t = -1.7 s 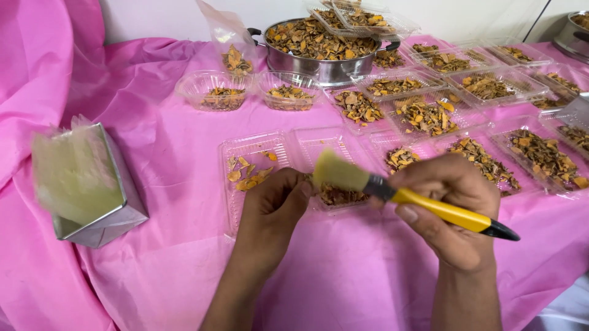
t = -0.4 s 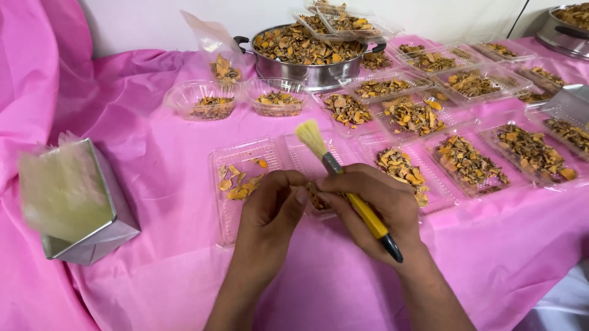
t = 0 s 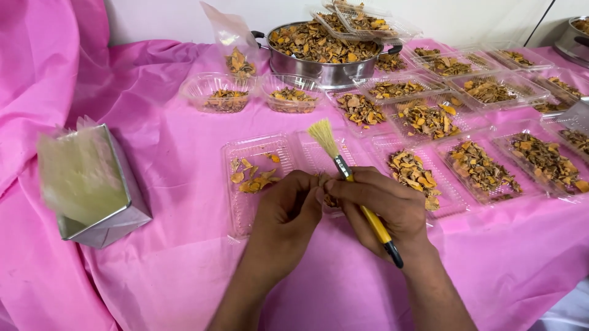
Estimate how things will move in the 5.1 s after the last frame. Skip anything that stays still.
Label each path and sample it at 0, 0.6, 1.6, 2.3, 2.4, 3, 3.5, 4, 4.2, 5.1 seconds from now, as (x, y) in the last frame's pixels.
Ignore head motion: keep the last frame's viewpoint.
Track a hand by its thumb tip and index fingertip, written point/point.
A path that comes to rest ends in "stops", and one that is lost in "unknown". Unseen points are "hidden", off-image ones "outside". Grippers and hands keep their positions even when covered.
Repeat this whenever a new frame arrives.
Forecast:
yellow-handled paintbrush: (358, 195) (416, 221) (394, 216) (363, 181) (355, 181) (393, 168) (392, 193) (384, 190) (409, 195) (431, 218)
greyish dried turmeric slice: (323, 182) (318, 171) (305, 169) (288, 184) stops
dried turmeric slice: hidden hidden hidden hidden hidden (344, 170) (340, 198) (325, 184) (309, 179) (324, 182)
left hand: (323, 187)/(325, 201) (311, 190)/(317, 189) (298, 192)/(306, 180) (272, 179)/(275, 186) (271, 180)/(276, 187) (326, 192)/(327, 207) (330, 196)/(335, 212) (328, 211)/(320, 215) (315, 208)/(303, 214) (324, 207)/(311, 214)
right hand: (338, 192)/(331, 188) (382, 215)/(373, 193) (371, 218)/(364, 192) (333, 195)/(330, 200) (333, 195)/(324, 201) (347, 183)/(347, 175) (348, 215)/(349, 205) (353, 202)/(343, 178) (398, 199)/(388, 159) (421, 201)/(392, 191)

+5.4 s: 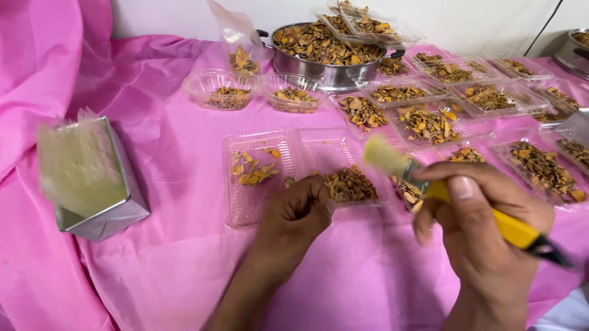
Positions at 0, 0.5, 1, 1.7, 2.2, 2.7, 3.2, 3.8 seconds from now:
yellow-handled paintbrush: (457, 199) (402, 189) (366, 207) (423, 235) (379, 230) (371, 165) (355, 184) (339, 171)
open clear plastic clamshell box: (297, 176) (297, 176) (297, 176) (297, 176) (297, 176) (297, 176) (283, 180) (284, 181)
dried turmeric slice: (326, 181) (343, 189) (327, 197) (322, 189) (298, 181) hidden hidden hidden
left hand: (331, 204)/(318, 218) (330, 195)/(327, 211) (323, 198)/(328, 206) (318, 196)/(321, 204) (301, 181)/(300, 194) (291, 189)/(289, 199) (266, 209)/(271, 205) (271, 202)/(275, 204)
right hand: (447, 186)/(421, 180) (365, 199)/(365, 188) (341, 216)/(335, 210) (402, 234)/(385, 205) (368, 228)/(351, 213) (358, 166)/(345, 166) (344, 203)/(314, 192) (317, 199)/(310, 199)

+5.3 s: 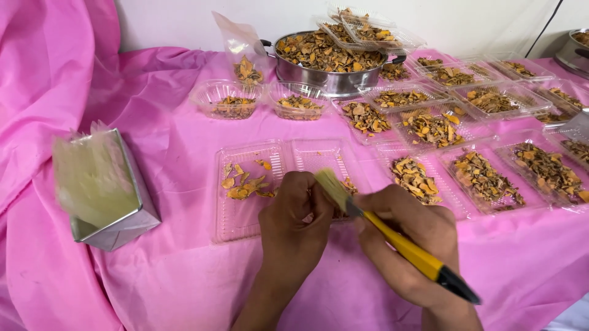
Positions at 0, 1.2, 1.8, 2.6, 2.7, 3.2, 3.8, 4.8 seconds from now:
yellow-handled paintbrush: (387, 232) (376, 197) (378, 197) (418, 223) (422, 224) (365, 182) (369, 176) (417, 205)
dried turmeric slice: (315, 182) (333, 189) (336, 209) (320, 195) (319, 195) hidden hidden hidden
left hand: (320, 194)/(319, 198) (327, 200)/(325, 211) (331, 218)/(330, 226) (311, 208)/(311, 214) (311, 206)/(312, 213) (268, 191)/(274, 199) (316, 198)/(320, 203) (319, 193)/(310, 202)
right hand: (366, 225)/(362, 208) (345, 200)/(339, 195) (341, 207)/(341, 197) (388, 218)/(381, 204) (394, 216)/(387, 197) (344, 188)/(334, 189) (335, 184)/(334, 184) (395, 194)/(380, 191)

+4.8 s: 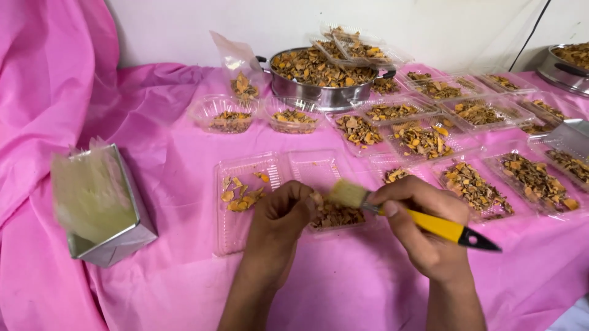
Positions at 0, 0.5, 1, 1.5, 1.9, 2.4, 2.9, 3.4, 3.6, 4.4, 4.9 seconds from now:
yellow-handled paintbrush: (410, 215) (406, 226) (417, 200) (371, 206) (371, 217) (426, 234) (431, 255) (424, 181) (406, 194) (391, 192) (381, 198)
dried turmeric slice: (317, 198) (316, 198) (299, 193) hidden hidden hidden hidden hidden hidden hidden hidden
orange dried turmeric slice: hidden hidden hidden (332, 214) (329, 209) (324, 205) (326, 206) (297, 211) (287, 213) (251, 220) (251, 220)
left hand: (315, 205)/(307, 214) (313, 202)/(307, 214) (295, 209)/(295, 210) (327, 225)/(328, 226) (330, 223)/(334, 228) (323, 223)/(321, 223) (322, 223)/(325, 223) (276, 205)/(276, 222) (281, 204)/(283, 221) (287, 217)/(287, 229) (283, 220)/(285, 227)
right hand: (388, 205)/(374, 202) (389, 223)/(381, 203) (391, 191)/(380, 192) (341, 210)/(337, 204) (337, 217)/(340, 210) (394, 214)/(396, 191) (396, 237)/(384, 223) (407, 176)/(389, 176) (382, 210)/(369, 203) (373, 209)/(365, 215) (365, 218)/(360, 223)

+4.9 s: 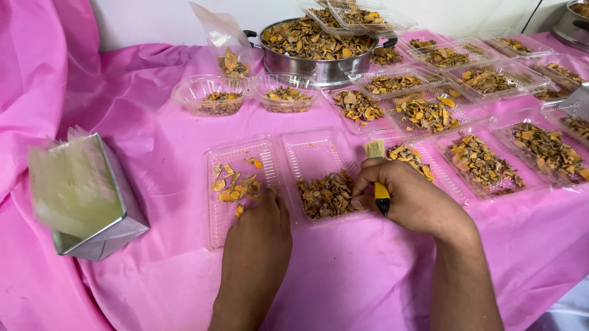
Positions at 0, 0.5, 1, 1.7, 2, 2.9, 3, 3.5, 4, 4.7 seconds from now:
yellow-handled paintbrush: (379, 179) (386, 161) (369, 172) (422, 195) (413, 222) (355, 190) (363, 189) (370, 189) (411, 215) (363, 198)
pale dried turmeric slice: hidden (350, 178) (329, 182) (315, 175) (312, 174) (314, 186) (321, 185) (328, 194) (313, 189) (322, 185)
left hand: (276, 207)/(278, 215) (320, 191)/(324, 197) (328, 194)/(334, 198) (311, 187)/(314, 199) (307, 183)/(317, 195) (314, 193)/(324, 203) (320, 195)/(330, 201) (326, 207)/(324, 223) (314, 201)/(328, 199) (319, 199)/(331, 190)
right hand: (363, 201)/(357, 207) (348, 169)/(351, 173) (330, 171)/(332, 177) (413, 178)/(390, 162) (386, 198)/(360, 193) (333, 192)/(318, 181) (339, 189)/(325, 186) (337, 192)/(330, 183) (388, 204)/(386, 173) (330, 195)/(323, 180)

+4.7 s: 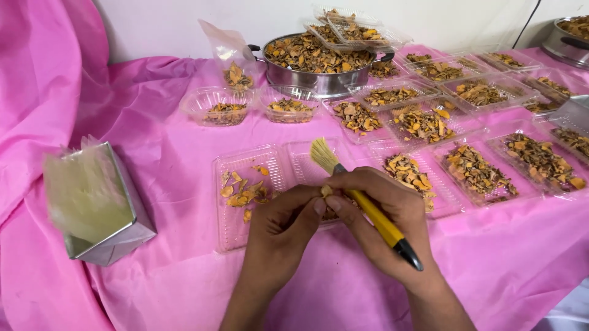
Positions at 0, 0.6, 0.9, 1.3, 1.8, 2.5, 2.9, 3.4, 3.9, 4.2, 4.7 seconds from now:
yellow-handled paintbrush: (365, 202) (375, 208) (368, 247) (389, 225) (379, 187) (372, 175) (392, 193) (379, 195) (415, 212) (411, 205) (371, 201)
pale dried turmeric slice: (327, 190) (329, 199) (301, 185) (292, 178) hidden hidden hidden hidden hidden hidden hidden
tan dried turmeric slice: hidden hidden hidden hidden hidden (334, 184) (337, 183) (325, 185) (319, 187) (313, 187) (321, 195)
left hand: (323, 204)/(335, 195) (325, 206)/(325, 216) (297, 187)/(301, 198) (285, 185)/(292, 190) (324, 234)/(304, 229) (313, 221)/(301, 226) (329, 189)/(338, 196) (324, 192)/(320, 206) (318, 193)/(309, 208) (311, 189)/(303, 208) (315, 202)/(315, 211)
right hand: (334, 199)/(328, 186) (341, 200)/(341, 200) (348, 230)/(343, 218) (358, 208)/(351, 211) (355, 204)/(342, 199) (341, 185)/(338, 186) (346, 191)/(345, 182) (350, 193)/(339, 177) (391, 207)/(384, 193) (388, 199)/(380, 186) (344, 201)/(339, 189)

